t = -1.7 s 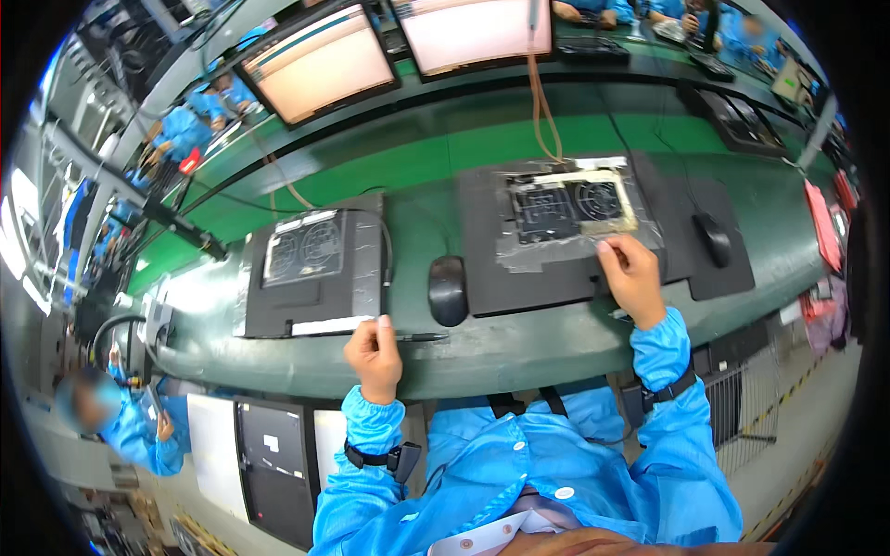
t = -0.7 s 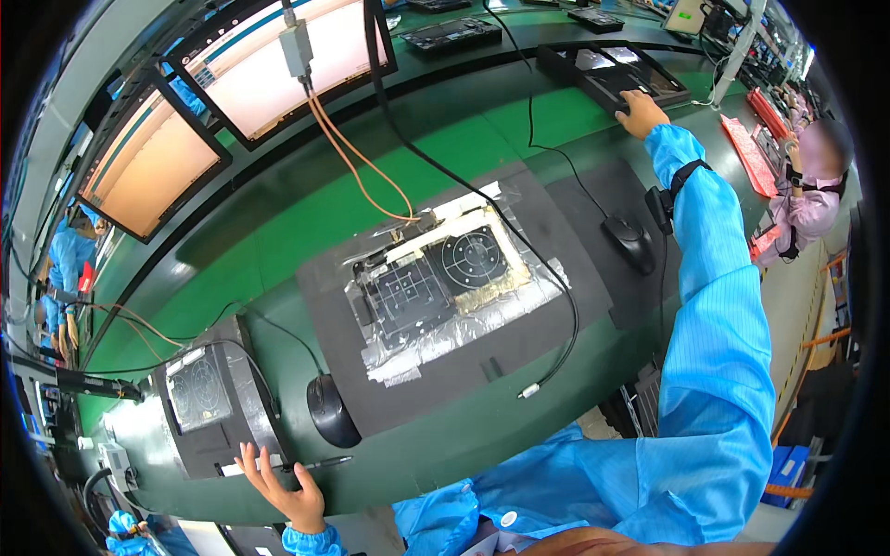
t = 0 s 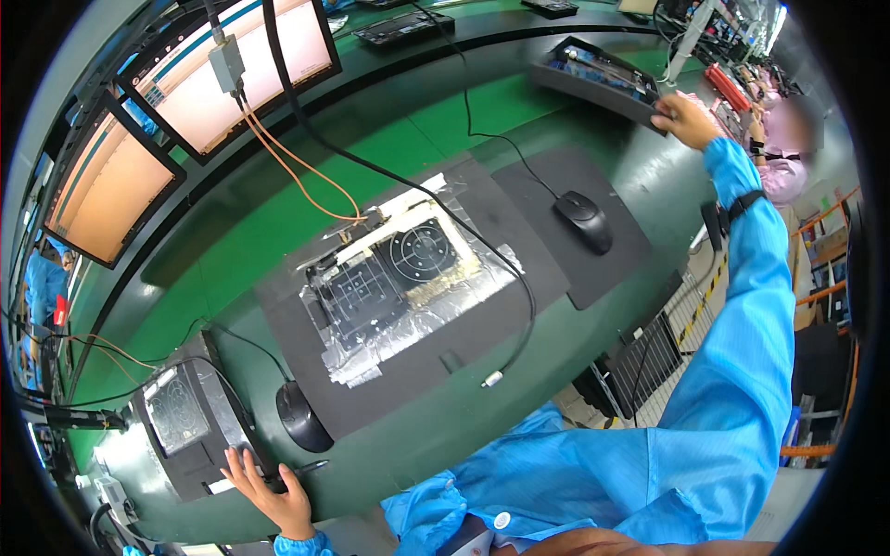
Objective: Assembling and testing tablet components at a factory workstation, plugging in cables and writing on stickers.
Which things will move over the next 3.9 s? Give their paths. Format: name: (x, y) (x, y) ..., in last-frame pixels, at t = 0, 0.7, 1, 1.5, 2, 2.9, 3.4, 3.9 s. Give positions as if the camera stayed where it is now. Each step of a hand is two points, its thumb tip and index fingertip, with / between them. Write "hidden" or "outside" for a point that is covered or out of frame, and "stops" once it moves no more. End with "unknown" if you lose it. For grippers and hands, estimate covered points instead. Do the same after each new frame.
black foam tray: (601, 82) (698, 188) (702, 199) (685, 204) (668, 208) stops
black tablet: (624, 86) (712, 216) (720, 226) (701, 227) (677, 186) (322, 535) (247, 531) (230, 502)
black tablet: (578, 63) (724, 178) (730, 197) (689, 182) (656, 190) stops
black cable with black plug: (231, 389) (231, 389) (231, 389) (231, 389) (231, 389) (231, 389) (271, 398) (228, 443)
left hand: (276, 470)/(245, 450) (263, 459)/(238, 444) (264, 458)/(241, 443) (279, 453)/(260, 440) (277, 453)/(257, 445) (397, 522)/(377, 483) (263, 546)/(253, 535) (249, 521)/(242, 515)
right hand: (658, 120)/(661, 106) (634, 204)/(650, 199) (670, 235)/(684, 231) (651, 226)/(657, 200) (639, 193)/(659, 187) (171, 413)/(220, 406) (275, 400)/(262, 390) (262, 499)/(248, 491)

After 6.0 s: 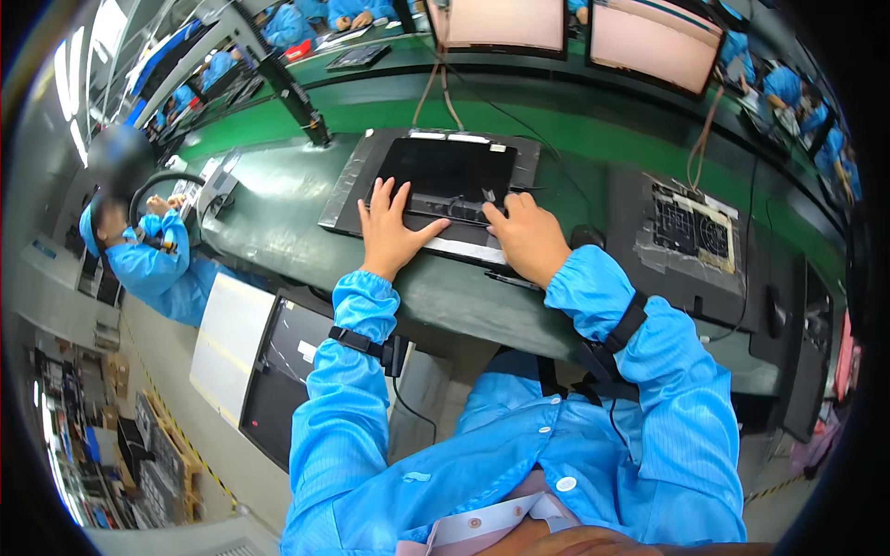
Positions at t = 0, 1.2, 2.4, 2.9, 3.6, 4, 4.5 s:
black tablet: (816, 313) (806, 296) (616, 324) (563, 333) (563, 403) stops
black cable with silver plug: (748, 243) (748, 243) (751, 291) (720, 331) (704, 294) stops
left hand: (442, 224)/(404, 185) (509, 290)/(509, 296) (518, 311)/(545, 296) (485, 340)/(504, 316) (503, 417)/(501, 403) stops
right hand: (494, 232)/(494, 214) (814, 310)/(809, 320) (692, 354)/(696, 340) (678, 360)/(685, 341) (643, 387)/(630, 381) (644, 386)/(631, 382) (637, 393)/(625, 390)

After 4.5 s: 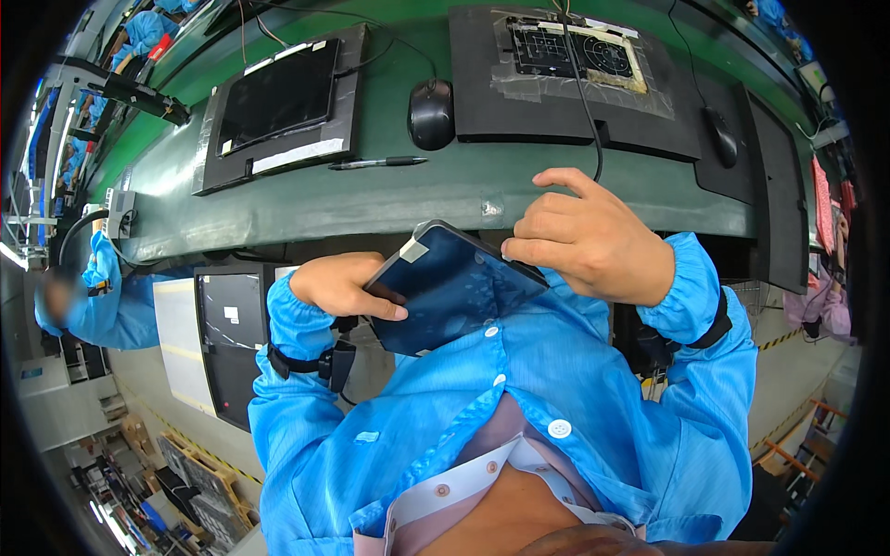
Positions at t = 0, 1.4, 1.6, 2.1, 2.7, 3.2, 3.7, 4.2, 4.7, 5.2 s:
black tablet: (452, 286) (606, 73) (595, 66) (590, 70) (596, 72) (589, 67) (595, 71) (588, 80) (599, 58) (599, 58)
black tablet: hidden hidden hidden hidden hidden (716, 268) (698, 260) (690, 281) (681, 409) (626, 501)
black cable with silver plug: (587, 108) (698, 53) (691, 50) (700, 65) (700, 65) (700, 65) (700, 65) (700, 65) hidden hidden
left hand: (405, 312)/(401, 306) (525, 142)/(508, 71) (554, 134)/(526, 64) (563, 123)/(530, 61) (559, 116)/(536, 69) (536, 98)/(515, 55) (533, 102)/(514, 60) (512, 132)/(502, 83) (589, 150)/(583, 137) (736, 244)/(704, 229)
right hand: (541, 251)/(519, 250) (689, 99)/(676, 95) (671, 87)/(661, 84) (663, 103)/(659, 102) (651, 134)/(662, 104) (685, 299)/(701, 292) (723, 264)/(708, 271) (712, 283)/(706, 281) (672, 421)/(659, 422) (614, 512)/(594, 515)

